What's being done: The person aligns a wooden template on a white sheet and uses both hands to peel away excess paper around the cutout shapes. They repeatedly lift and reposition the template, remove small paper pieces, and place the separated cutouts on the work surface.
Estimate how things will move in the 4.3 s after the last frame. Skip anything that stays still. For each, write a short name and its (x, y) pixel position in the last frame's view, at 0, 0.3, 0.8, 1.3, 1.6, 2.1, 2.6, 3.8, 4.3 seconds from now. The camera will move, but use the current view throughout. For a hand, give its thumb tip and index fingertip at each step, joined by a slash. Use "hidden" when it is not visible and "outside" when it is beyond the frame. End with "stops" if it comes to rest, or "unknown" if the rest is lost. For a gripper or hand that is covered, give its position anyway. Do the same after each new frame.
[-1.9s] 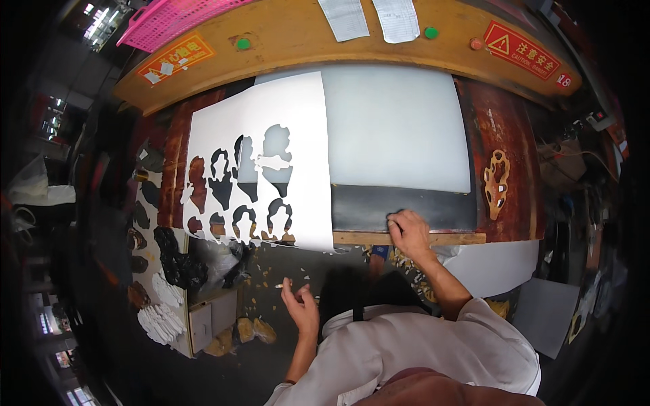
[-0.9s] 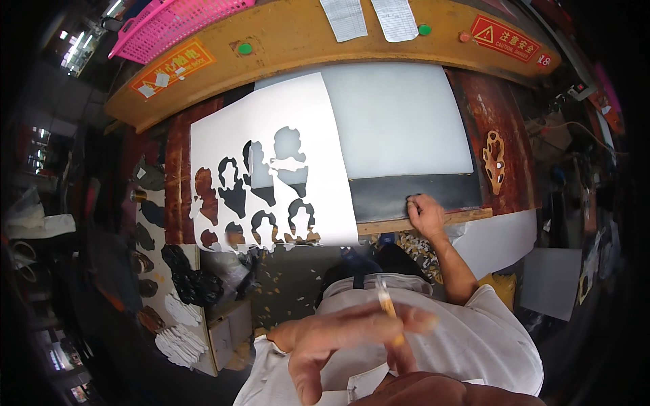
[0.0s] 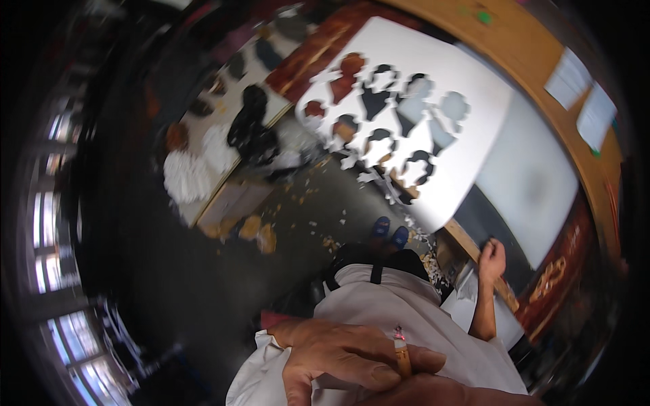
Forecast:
cigarette: (402, 354) (344, 349) (236, 209) (265, 213) (259, 161) (255, 85) (255, 33) hidden hidden
left hand: (265, 385)/(391, 377) outside/(338, 376) (210, 234)/(247, 206) (270, 213)/(274, 211) (271, 192)/(274, 189) (254, 84)/(258, 81) (252, 32)/(253, 33) (265, 36)/(267, 36) (268, 34)/(268, 22)
right hand: (491, 243)/(493, 240) (495, 240)/(497, 238) (507, 242)/(512, 240) (436, 187)/(439, 182) (425, 184)/(429, 181) (423, 150)/(425, 147) (399, 127)/(401, 127) (362, 100)/(363, 99) (365, 101)/(367, 102)

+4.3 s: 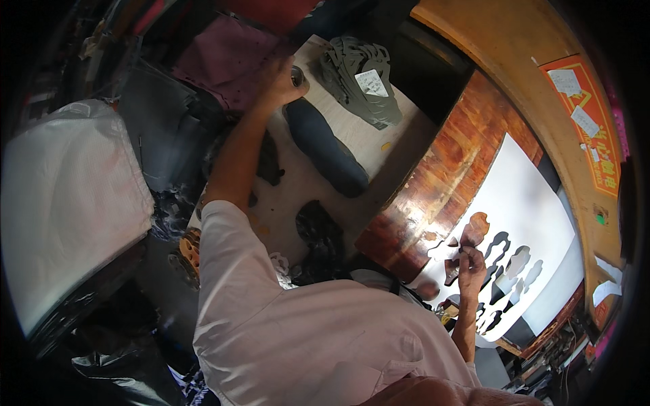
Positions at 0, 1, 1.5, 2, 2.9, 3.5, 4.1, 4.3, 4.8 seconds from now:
round metal ashtray lid: (296, 75) (277, 73) (272, 72) (279, 71) (285, 73) (293, 75) (300, 81) stops
left hand: (299, 84)/(294, 57) (291, 71)/(282, 74) (287, 67)/(280, 72) (291, 71)/(279, 82) (296, 79)/(279, 61) (302, 86)/(283, 58) (379, 158)/(369, 126) (427, 241)/(421, 216) (421, 213)/(399, 207)
right hand: (466, 255)/(465, 251) (467, 251)/(466, 247) (467, 251)/(466, 247) (467, 250)/(467, 246) (469, 246)/(468, 242) (466, 243)/(465, 238) (468, 264)/(470, 256) (516, 289)/(521, 282) (526, 290)/(526, 286)

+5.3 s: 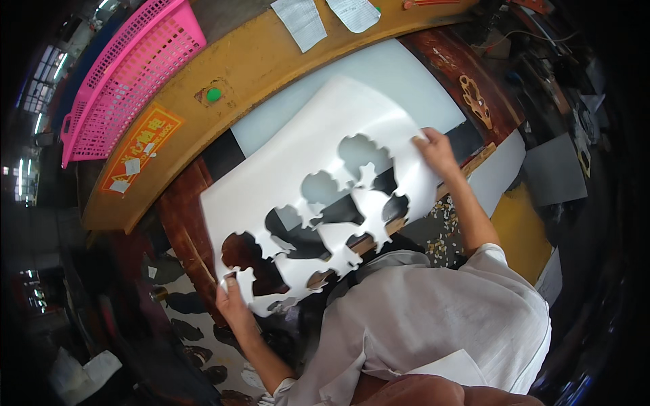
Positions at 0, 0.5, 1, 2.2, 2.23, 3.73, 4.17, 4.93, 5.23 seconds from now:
large white sheet with cutouts: (320, 198) (358, 165) (358, 154) (360, 154) (361, 153) (373, 151) stops
wooden cutting template: (475, 101) (471, 90) (468, 92) (404, 114) (404, 114) (307, 137) (294, 140) (296, 144) (300, 143)
left hand: (230, 278)/(234, 269) (290, 217)/(294, 228) (364, 174)/(349, 161) (268, 211)/(272, 215) (263, 210)/(266, 214) (308, 191)/(296, 183) (308, 191)/(299, 183) (312, 202)/(302, 191) (318, 235)/(311, 227)
right hand: (414, 139)/(413, 136) (461, 103)/(465, 93) (462, 107)/(468, 96) (440, 139)/(439, 135) (440, 139)/(439, 135) (315, 150)/(310, 132) (291, 158)/(296, 139) (297, 164)/(297, 134) (330, 151)/(333, 131)

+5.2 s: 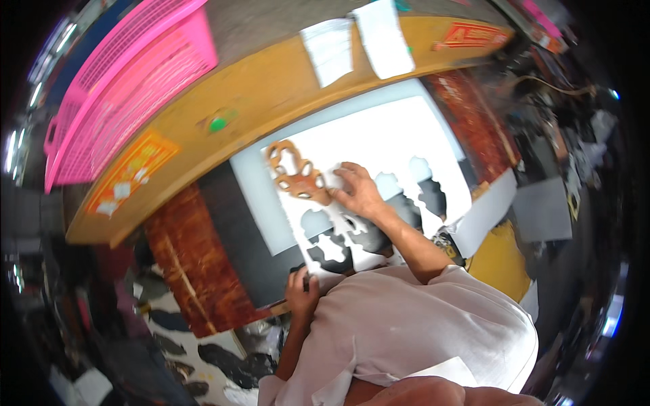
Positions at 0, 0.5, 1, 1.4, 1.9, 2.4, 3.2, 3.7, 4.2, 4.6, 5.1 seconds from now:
small red knob: (439, 46) (439, 46) (439, 46) (439, 46) (439, 46) (439, 46) (439, 46) (466, 55) (453, 57) (445, 70) (452, 40)
left hand: (314, 273)/(307, 264) (318, 276)/(309, 270) (321, 274)/(312, 268) (319, 275)/(312, 276) (316, 275)/(311, 277) (316, 272)/(311, 282) (307, 274)/(303, 286) (300, 280)/(294, 291) (301, 280)/(300, 289) (312, 270)/(310, 281) (308, 270)/(306, 281)
right hand: (333, 192)/(337, 170) (379, 191)/(383, 177) (376, 186)/(378, 174) (319, 168)/(319, 161) (317, 156)/(316, 153) (436, 170)/(449, 160) (449, 121)/(450, 118) (440, 53)/(442, 59) (441, 53)/(442, 55) (445, 59)/(440, 63) (448, 33)/(445, 38)

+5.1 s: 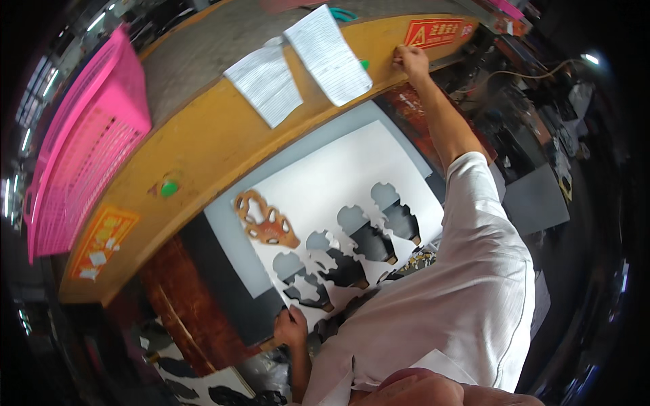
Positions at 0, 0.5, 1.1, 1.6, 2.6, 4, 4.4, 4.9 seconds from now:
small red knob: (399, 54) (401, 52) (399, 51) (400, 51) (457, 97) stops
left hand: (292, 306)/(292, 316) (289, 308)/(290, 318) (290, 309)/(290, 318) (291, 310)/(290, 320) (296, 303)/(298, 312) (272, 293)/(267, 295) (250, 254)/(230, 263) (255, 271)/(237, 277)
right hand: (398, 45)/(396, 51) (398, 47)/(400, 54) (399, 47)/(398, 53) (396, 50)/(400, 53) (383, 176)/(383, 160) (418, 143)/(423, 137) (412, 142)/(419, 138) (410, 148)/(421, 146)

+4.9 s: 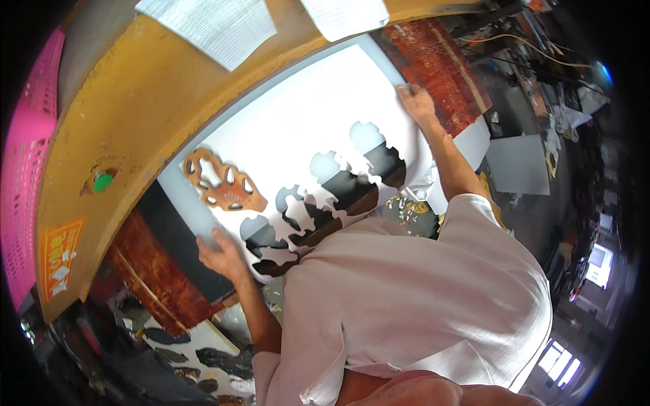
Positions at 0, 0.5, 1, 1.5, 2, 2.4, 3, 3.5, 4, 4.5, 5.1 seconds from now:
large white sheet with cutouts: (310, 162) (302, 143) (297, 131) (294, 124) (301, 132) (301, 138) (303, 138) (276, 148) (227, 142) stops
wooden cutting template: (223, 183) (212, 160) (200, 152) (194, 155) (227, 148) (221, 149) (213, 151) (207, 152) (182, 156) (188, 133) (188, 128)
pale plastic cutting board: (289, 137) (282, 121) (270, 110) (272, 104) (284, 125) (282, 138) (286, 137) (254, 133) (203, 125) stops
sliding wooden press table with black mat: (315, 203) (315, 203) (294, 174) (288, 167) (288, 160) (286, 163) (293, 162) (271, 176) (241, 180) stops
white cutout piece: hidden hidden hidden hidden hidden hidden hidden hidden hidden (212, 138) (151, 266)
left hand: (215, 232)/(197, 239) (242, 237)/(242, 233) (246, 225)/(239, 230) (233, 211)/(230, 220) (226, 203)/(223, 213) (228, 200)/(225, 212) (228, 202)/(225, 214) (218, 218)/(210, 216) (208, 190)/(215, 191) (241, 158)/(218, 156) (153, 278)/(163, 276)
right hand: (398, 88)/(410, 86) (405, 97)/(411, 103) (403, 72)/(409, 73) (401, 62)/(402, 53) (441, 39)/(425, 42) (392, 108)/(396, 107) (387, 111)/(395, 112) (346, 119)/(345, 107) (210, 176)/(192, 158) (207, 124)/(200, 118) (208, 111)/(200, 112)

